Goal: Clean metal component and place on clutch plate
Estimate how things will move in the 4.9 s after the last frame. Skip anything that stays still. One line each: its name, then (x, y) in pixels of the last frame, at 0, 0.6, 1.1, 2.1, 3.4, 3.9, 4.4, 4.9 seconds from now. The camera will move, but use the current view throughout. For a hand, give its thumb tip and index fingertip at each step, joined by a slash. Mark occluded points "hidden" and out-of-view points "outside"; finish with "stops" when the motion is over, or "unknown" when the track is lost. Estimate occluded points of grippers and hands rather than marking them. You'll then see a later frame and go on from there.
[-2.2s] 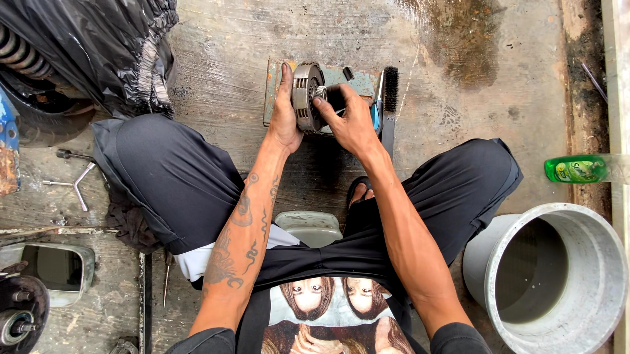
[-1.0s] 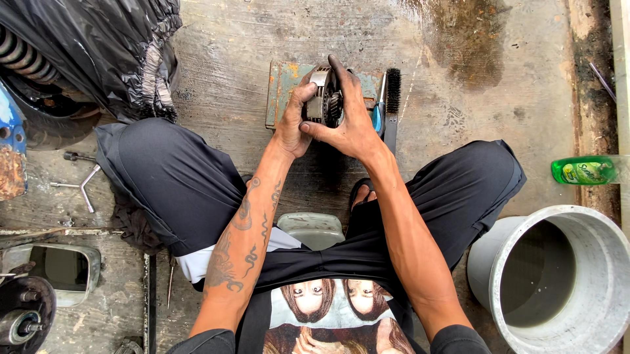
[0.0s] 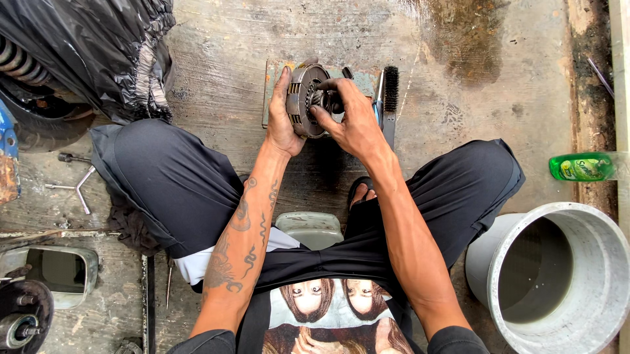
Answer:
round metal clutch assembly: (309, 100) (310, 102) (308, 104) (311, 99) (317, 100) (309, 100) (318, 106) (327, 99)
left hand: (286, 71)/(314, 60) (295, 75)/(317, 60) (294, 76)/(313, 64) (296, 67)/(310, 78) (299, 75)/(308, 74) (289, 67)/(317, 85) (304, 72)/(299, 77) (303, 85)/(303, 69)
right hand: (314, 109)/(321, 88) (311, 110)/(326, 99) (310, 110)/(322, 103) (323, 97)/(325, 95) (325, 98)/(327, 97) (320, 107)/(318, 82) (321, 98)/(319, 89) (357, 74)/(339, 76)

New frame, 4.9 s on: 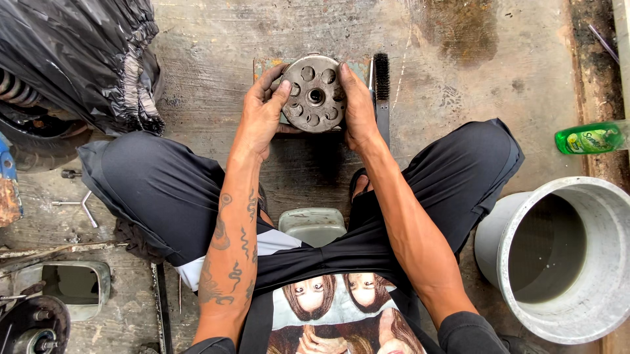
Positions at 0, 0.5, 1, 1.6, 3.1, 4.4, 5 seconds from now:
round metal clutch assembly: (314, 94) (315, 91) (308, 92) (305, 94) (314, 87) (319, 90) (296, 96)
left hand: (288, 82)/(288, 66) (275, 66)/(278, 56) (277, 67)/(285, 69) (255, 62)/(292, 46) (276, 68)/(283, 68) (278, 67)/(307, 58) (271, 95)/(306, 76)
right hand: (342, 67)/(324, 71) (351, 68)/(325, 65) (339, 68)/(320, 65) (316, 104)/(314, 91) (348, 63)/(340, 75) (357, 60)/(344, 75) (281, 146)/(313, 53)

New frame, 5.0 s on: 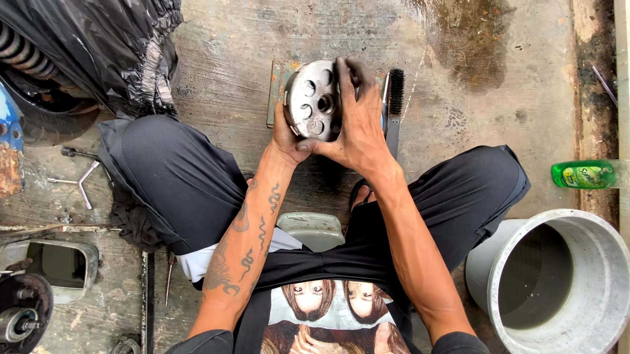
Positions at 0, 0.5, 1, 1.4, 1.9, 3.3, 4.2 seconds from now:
round metal clutch assembly: (317, 100) (326, 97) (313, 99) (308, 94) (312, 94) (325, 109) (337, 110)
left hand: (290, 97)/(326, 82) (309, 92)/(337, 92) (295, 99)/(325, 110) (297, 101)/(324, 110) (264, 128)/(287, 131) (326, 94)/(308, 106) (352, 110)/(332, 104)
right hand: (298, 147)/(342, 60) (308, 134)/(346, 83) (295, 137)/(333, 96) (299, 121)/(316, 100) (295, 125)/(318, 106) (382, 70)/(373, 67) (386, 116)/(402, 112)

